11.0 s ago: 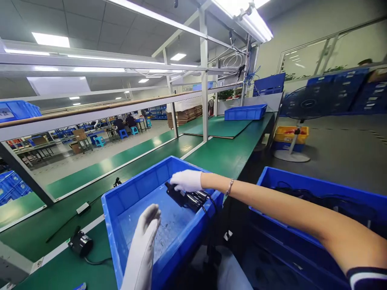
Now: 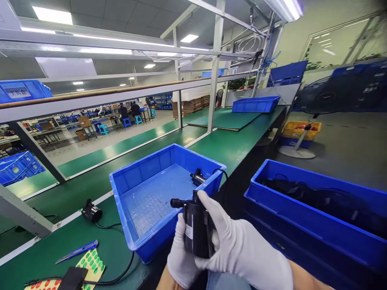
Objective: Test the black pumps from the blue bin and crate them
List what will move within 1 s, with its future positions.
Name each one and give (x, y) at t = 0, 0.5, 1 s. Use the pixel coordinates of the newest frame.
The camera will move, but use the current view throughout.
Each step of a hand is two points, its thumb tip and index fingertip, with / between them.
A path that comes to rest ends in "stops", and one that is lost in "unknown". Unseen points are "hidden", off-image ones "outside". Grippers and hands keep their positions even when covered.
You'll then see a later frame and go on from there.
black pump with cable: (197, 228) outside outside
black pump with cable: (197, 228) (217, 16) (144, 125)
left hand: (184, 214)/(211, 223) (204, 222)/(250, 257) (96, 171)/(99, 175)

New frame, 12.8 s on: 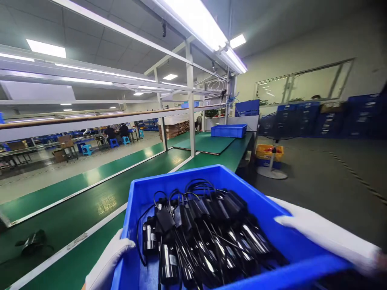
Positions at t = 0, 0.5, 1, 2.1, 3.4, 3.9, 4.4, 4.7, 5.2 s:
blue bin full of black pumps: (209, 234) (151, 216) (144, 206) stops
bunch of black pump cable ends: hidden hidden (157, 233) (152, 229) (161, 194) (158, 178) (159, 179) (161, 180) (162, 181)
left hand: (140, 240)/(138, 238) (120, 231)/(118, 230) (148, 246)/(147, 244) (146, 226)/(145, 235) (156, 198)/(163, 191) (158, 181)/(158, 187) (159, 183)/(160, 190) (160, 185)/(162, 186) (163, 186)/(162, 193)

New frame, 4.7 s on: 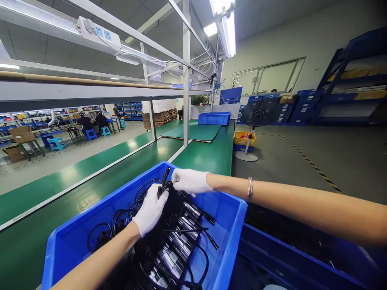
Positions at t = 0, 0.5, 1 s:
bunch of black pump cable ends: (164, 182) (168, 184) (153, 175)
left hand: (166, 191)/(167, 191) (171, 193)/(169, 203) (156, 178)/(160, 191)
right hand: (172, 192)/(174, 191) (181, 197)/(183, 198) (189, 215)/(192, 210)

